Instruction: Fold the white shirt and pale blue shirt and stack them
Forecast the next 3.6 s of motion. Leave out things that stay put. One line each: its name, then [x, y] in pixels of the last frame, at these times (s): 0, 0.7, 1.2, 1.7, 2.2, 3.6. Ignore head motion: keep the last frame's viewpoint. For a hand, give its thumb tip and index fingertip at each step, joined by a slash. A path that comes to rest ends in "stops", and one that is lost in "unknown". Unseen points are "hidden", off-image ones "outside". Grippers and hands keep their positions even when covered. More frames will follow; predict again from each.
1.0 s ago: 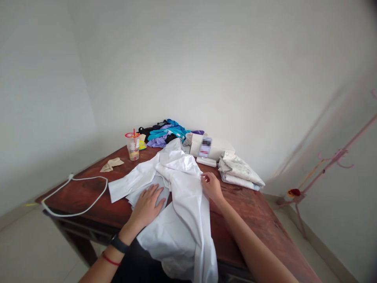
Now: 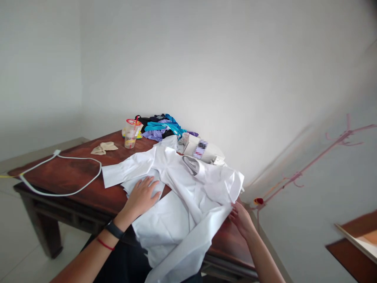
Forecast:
white long-sleeved shirt: [187, 197] [187, 199] [193, 203] [190, 207] [192, 211] [188, 206]
left hand: [159, 192]/[160, 183] [159, 191]/[160, 182] [158, 191]/[159, 183] [180, 206]/[179, 195] [148, 220]/[154, 219] [186, 185]/[188, 184]
right hand: [232, 201]/[231, 200] [200, 219]/[198, 213] [240, 229]/[243, 236] [235, 228]/[238, 219] [251, 222]/[246, 223] [237, 197]/[235, 196]

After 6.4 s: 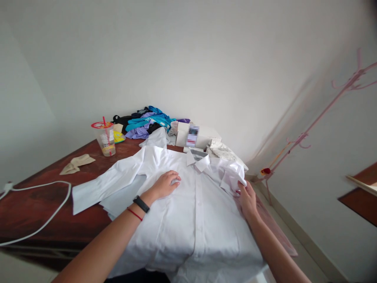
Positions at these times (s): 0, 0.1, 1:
right hand: [239, 181]/[237, 181] [251, 178]/[250, 180] outside

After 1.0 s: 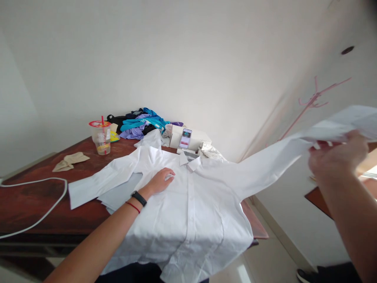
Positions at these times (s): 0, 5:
white long-sleeved shirt: [186, 200] [182, 208]
left hand: [174, 177]/[175, 176] [156, 163]/[156, 161]

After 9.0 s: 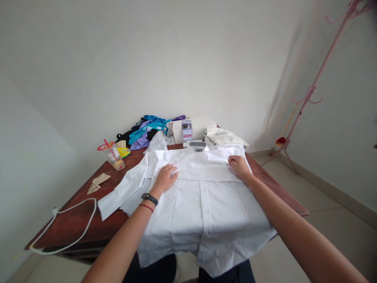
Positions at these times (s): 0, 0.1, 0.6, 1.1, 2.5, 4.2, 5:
right hand: [232, 165]/[230, 167] [231, 167]/[228, 169] [229, 169]/[225, 170] [229, 169]/[223, 169] [228, 169]/[223, 167] unknown

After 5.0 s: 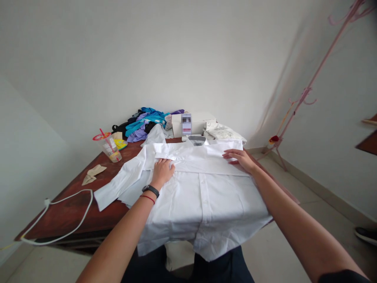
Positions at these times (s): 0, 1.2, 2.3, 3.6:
left hand: [172, 165]/[173, 162] [172, 164]/[174, 166] [119, 176]/[126, 172] [169, 150]/[169, 144]
right hand: [228, 154]/[225, 153] [234, 154]/[232, 155] [232, 155]/[230, 158] [231, 156]/[230, 159]

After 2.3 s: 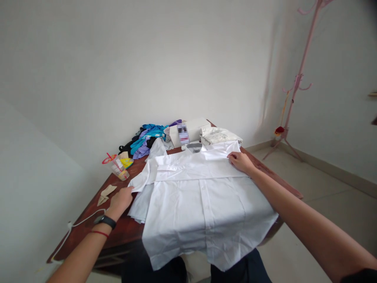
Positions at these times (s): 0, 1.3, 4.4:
left hand: [128, 193]/[134, 188] [167, 162]/[167, 156] [171, 164]/[168, 157]
right hand: [230, 157]/[228, 159] [228, 158]/[229, 161] [198, 107]/[201, 105]

